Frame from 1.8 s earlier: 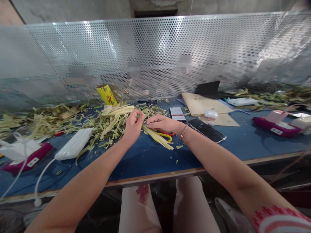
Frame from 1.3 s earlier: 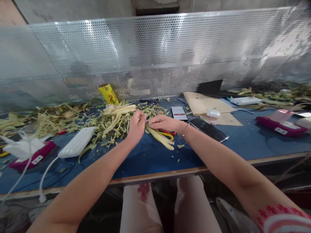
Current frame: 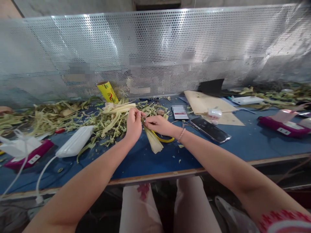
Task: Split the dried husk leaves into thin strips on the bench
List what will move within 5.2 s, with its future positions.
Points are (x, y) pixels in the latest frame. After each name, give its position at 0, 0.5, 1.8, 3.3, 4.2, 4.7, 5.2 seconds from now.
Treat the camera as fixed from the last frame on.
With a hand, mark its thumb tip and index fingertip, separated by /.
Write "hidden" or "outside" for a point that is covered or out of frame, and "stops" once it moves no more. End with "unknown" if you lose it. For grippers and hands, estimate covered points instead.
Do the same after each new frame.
bundle of pale dried husk strips: (152, 137) (151, 138) (148, 143) (158, 135) (161, 132) stops
left hand: (139, 111)/(140, 115) (141, 110)/(140, 114) (144, 111)/(142, 115) (147, 118)/(149, 121) (150, 121)/(150, 119) (151, 120)/(146, 116) (149, 119)/(144, 116)
right hand: (147, 125)/(155, 126) (145, 126)/(153, 127) (146, 130)/(154, 130) (150, 118)/(150, 120) (152, 117)/(151, 120) (152, 117)/(151, 118) (151, 117)/(148, 119)

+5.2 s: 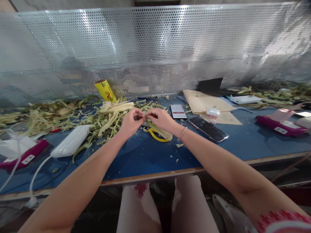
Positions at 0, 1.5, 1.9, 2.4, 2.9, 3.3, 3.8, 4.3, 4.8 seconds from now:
bundle of pale dried husk strips: (157, 130) (156, 128) (156, 129) (156, 128) (158, 130) (158, 131) (152, 133) (146, 138) (147, 134)
left hand: (146, 119)/(142, 116) (145, 116)/(144, 119) (143, 116)/(144, 118) (143, 117)/(146, 118) (143, 120)/(145, 121) (142, 122)/(145, 121) (141, 120)/(144, 121) (141, 125)/(145, 127) (146, 117)/(140, 124)
right hand: (148, 116)/(146, 119) (146, 115)/(148, 119) (149, 117)/(147, 119) (150, 116)/(147, 118) (150, 117)/(147, 120) (150, 121)/(148, 123) (154, 121)/(150, 125) (153, 126)/(151, 130) (147, 121)/(155, 124)

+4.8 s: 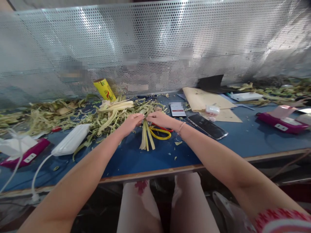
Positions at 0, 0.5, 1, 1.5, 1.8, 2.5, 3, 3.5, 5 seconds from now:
bundle of pale dried husk strips: (146, 133) (149, 131) (155, 131) (152, 127) (154, 108) (130, 97) (121, 100) (85, 104) (115, 95)
scissors with red and yellow handles: (155, 131) (155, 131) (155, 131) (155, 131) (155, 131) (152, 128) (155, 120) (152, 128) (150, 120)
left hand: (145, 116)/(139, 123) (144, 111)/(136, 121) (144, 113)/(138, 123) (144, 118)/(153, 111) (140, 112)/(141, 115) (127, 113)/(129, 103) (126, 109)/(125, 105) (99, 109)/(91, 105) (133, 110)/(128, 105)
right hand: (146, 119)/(154, 122) (142, 114)/(151, 118) (145, 115)/(154, 117) (148, 113)/(158, 115) (151, 107)/(153, 112) (160, 132)/(158, 126) (161, 120)/(159, 114) (156, 133)/(160, 127) (151, 123)/(155, 117)

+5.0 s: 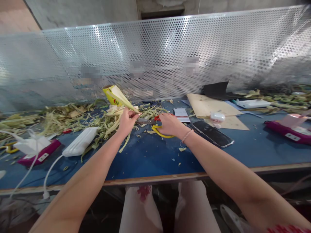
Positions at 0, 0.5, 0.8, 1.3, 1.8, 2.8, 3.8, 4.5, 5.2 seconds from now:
bundle of pale dried husk strips: (123, 100) (115, 101) (115, 101) (127, 104) (132, 104) (128, 102) (143, 107) (143, 110) (137, 106)
scissors with red and yellow handles: (155, 125) (155, 123) (156, 115) (155, 115) (154, 116) (156, 114) (154, 119) (154, 121) (156, 119)
left hand: (139, 115)/(134, 110) (130, 111)/(127, 107) (130, 109)/(126, 106) (137, 115)/(136, 112) (141, 117)/(140, 115) (127, 108)/(129, 110) (136, 113)/(138, 111) (137, 117)/(139, 112) (134, 111)/(134, 110)
right hand: (156, 128)/(160, 122) (159, 125)/(160, 122) (159, 121)/(163, 116) (158, 121)/(162, 116) (158, 121)/(160, 117) (160, 120)/(163, 116) (158, 123)/(160, 118) (155, 124)/(160, 121) (159, 123)/(163, 119)

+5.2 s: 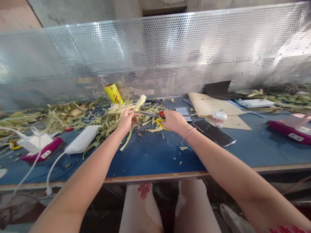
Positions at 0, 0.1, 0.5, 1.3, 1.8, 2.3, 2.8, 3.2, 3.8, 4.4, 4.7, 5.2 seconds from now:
bundle of pale dried husk strips: (138, 105) (134, 103) (150, 103) (149, 109) (151, 112) (145, 111) (149, 109) (152, 110) (141, 107) (137, 111) (144, 110) (149, 109)
scissors with red and yellow handles: (157, 117) (160, 125) (156, 128) stops
left hand: (135, 110)/(135, 109) (135, 109)/(134, 108) (144, 115)/(140, 112) (144, 112)/(141, 116) (145, 113)/(143, 116) (143, 110)/(140, 113) (144, 110)/(141, 113) (149, 115)/(145, 115) (142, 110)/(140, 113) (141, 111)/(141, 111) (145, 111)/(144, 110) (150, 116)/(145, 113)
right hand: (160, 122)/(164, 118) (160, 124)/(162, 119) (156, 113)/(157, 112) (151, 116)/(152, 117) (152, 118)/(148, 117) (153, 114)/(150, 114) (150, 113)/(150, 114) (149, 113)/(147, 116) (144, 129)/(137, 131) (150, 121)/(138, 125) (148, 118)/(145, 115) (152, 114)/(149, 114)

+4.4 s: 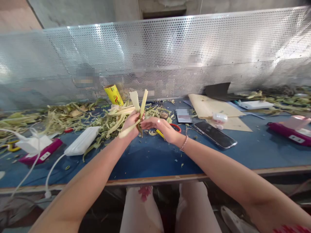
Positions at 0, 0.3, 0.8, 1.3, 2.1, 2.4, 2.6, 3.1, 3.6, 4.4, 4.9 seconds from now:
bundle of pale dried husk strips: (138, 113) (146, 111) (150, 111) (149, 111) (148, 110) (149, 111) (149, 111) (147, 113) (151, 113) (150, 111) (153, 114)
left hand: (142, 112)/(142, 112) (146, 112)/(145, 111) (151, 117)/(146, 115) (151, 118)/(146, 114) (149, 118)/(147, 112) (150, 118)/(149, 111) (148, 117)/(149, 110) (148, 116)/(147, 106) (148, 119)/(155, 111) (150, 117)/(147, 110) (155, 123)/(153, 118)
right hand: (152, 123)/(140, 126) (149, 119)/(146, 116) (154, 115)/(150, 115) (152, 117)/(146, 117) (156, 117)/(147, 111) (156, 117)/(147, 106) (155, 119)/(148, 106) (154, 121)/(146, 109) (153, 120)/(147, 116) (156, 115)/(150, 111) (154, 116)/(153, 117)

